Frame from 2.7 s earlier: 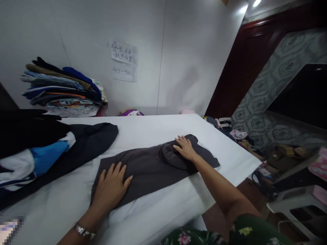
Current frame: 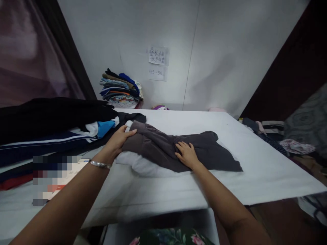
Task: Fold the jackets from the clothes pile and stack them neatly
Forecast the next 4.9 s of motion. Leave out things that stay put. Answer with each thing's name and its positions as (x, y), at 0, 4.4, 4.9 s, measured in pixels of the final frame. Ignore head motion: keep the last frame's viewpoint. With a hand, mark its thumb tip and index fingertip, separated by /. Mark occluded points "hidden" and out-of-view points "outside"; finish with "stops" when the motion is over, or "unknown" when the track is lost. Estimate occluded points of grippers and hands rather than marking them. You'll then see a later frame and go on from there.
gray and white jacket: (169, 153) (201, 152) (202, 149)
right hand: (176, 153)/(175, 145) (213, 146)/(210, 141) (225, 141)/(220, 141)

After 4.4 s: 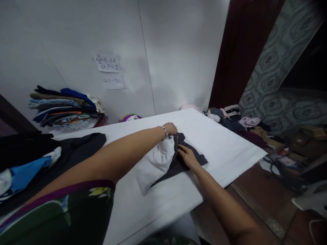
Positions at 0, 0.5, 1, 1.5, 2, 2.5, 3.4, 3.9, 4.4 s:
right hand: (177, 151)/(174, 145) (187, 142)/(184, 143) (181, 144)/(178, 138) (177, 142)/(179, 141) (180, 140)/(181, 138) (170, 139)/(170, 133) (168, 141)/(170, 137) (180, 153)/(181, 146) (175, 149)/(177, 143)

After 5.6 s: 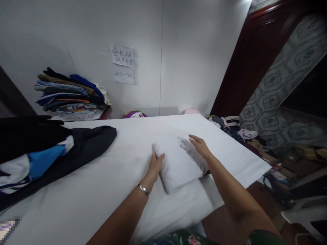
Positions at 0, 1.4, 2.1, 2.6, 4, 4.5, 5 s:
gray and white jacket: (180, 161) (178, 165) (174, 165) (185, 151) (221, 145) stops
left hand: (164, 153)/(158, 150) (162, 157)/(162, 158) (161, 158)/(160, 159) (153, 154)/(161, 159) (162, 161)/(163, 163) (164, 163)/(163, 163) (164, 164)/(164, 164)
right hand: (190, 138)/(188, 136) (206, 165)/(197, 163) (194, 163)/(192, 162) (204, 148)/(202, 148) (238, 147)/(239, 146) (233, 151)/(240, 153) (234, 155)/(241, 149)

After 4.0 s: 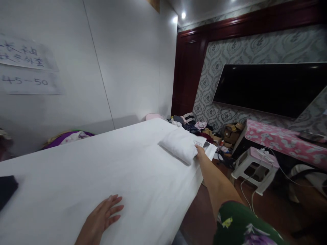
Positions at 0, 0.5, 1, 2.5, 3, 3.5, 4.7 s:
gray and white jacket: (182, 145) (181, 147) (181, 152) (174, 171) stops
left hand: (115, 196)/(118, 196) (118, 197)/(119, 197) (119, 198)/(120, 198) (126, 202)/(127, 203) (129, 206)/(128, 207) outside/(38, 244) unknown
right hand: (194, 142)/(195, 141) (192, 147)/(197, 146) (192, 151)/(197, 143) (176, 146)/(177, 144) unknown

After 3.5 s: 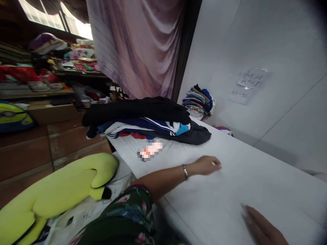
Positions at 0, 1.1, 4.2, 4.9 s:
black blazer with crest: (138, 110) (135, 107) (223, 201) (226, 198)
left hand: (220, 167)/(219, 166) (173, 95)/(172, 97) (228, 161)/(217, 157) (221, 142)/(217, 141)
right hand: (249, 222)/(246, 209) (202, 188)/(199, 180) outside outside

